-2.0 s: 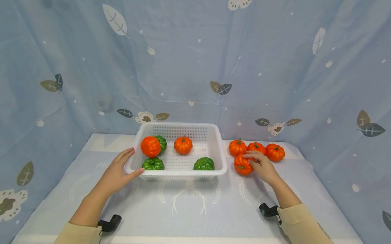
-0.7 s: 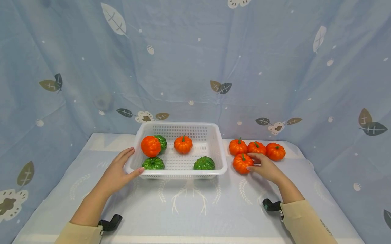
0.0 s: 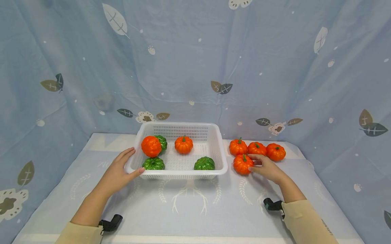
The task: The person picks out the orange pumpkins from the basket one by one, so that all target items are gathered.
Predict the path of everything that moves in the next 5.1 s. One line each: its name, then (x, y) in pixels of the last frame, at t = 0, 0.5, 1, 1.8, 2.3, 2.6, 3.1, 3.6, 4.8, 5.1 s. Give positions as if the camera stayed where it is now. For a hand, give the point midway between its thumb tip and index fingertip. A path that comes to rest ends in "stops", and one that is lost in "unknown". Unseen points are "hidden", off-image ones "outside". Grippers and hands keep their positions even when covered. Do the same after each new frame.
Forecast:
orange pumpkin: (184, 145) (184, 145) (184, 145) (184, 145) (184, 145) (184, 145) (184, 145) (184, 146) (186, 147) (192, 144)
right hand: (246, 162) (247, 163) (248, 160) (224, 141) (199, 132) (189, 134) (185, 139) (183, 143) (185, 144) (191, 141)

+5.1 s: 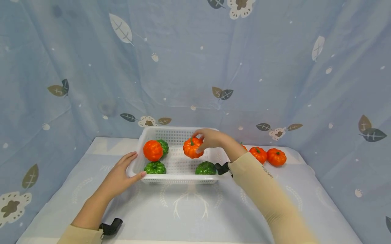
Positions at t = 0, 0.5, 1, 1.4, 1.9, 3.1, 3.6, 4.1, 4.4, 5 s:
orange pumpkin: (193, 148) (213, 146) (241, 155) (258, 160) (268, 166) (266, 172) stops
right hand: (192, 145) (213, 145) (241, 154) (258, 158) (269, 166) (268, 171) (267, 170) (267, 170) (269, 169) (273, 169)

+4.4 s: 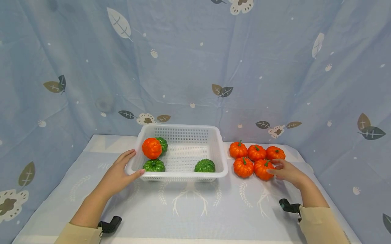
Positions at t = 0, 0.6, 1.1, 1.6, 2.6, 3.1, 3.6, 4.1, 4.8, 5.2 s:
orange pumpkin: (152, 148) (152, 148) (152, 148) (152, 148) (152, 148) (152, 148) (152, 148) (152, 148) (166, 147) (195, 145)
right hand: (268, 167) (272, 167) (271, 171) (258, 171) (197, 154) (169, 148) (154, 143) (152, 144) (167, 144) (196, 144)

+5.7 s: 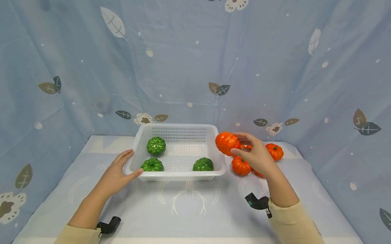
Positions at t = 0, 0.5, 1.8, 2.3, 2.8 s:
orange pumpkin: (228, 144) (258, 150) (286, 166) (285, 168) (284, 171)
right hand: (231, 143) (261, 148) (285, 167) (284, 165) (287, 169)

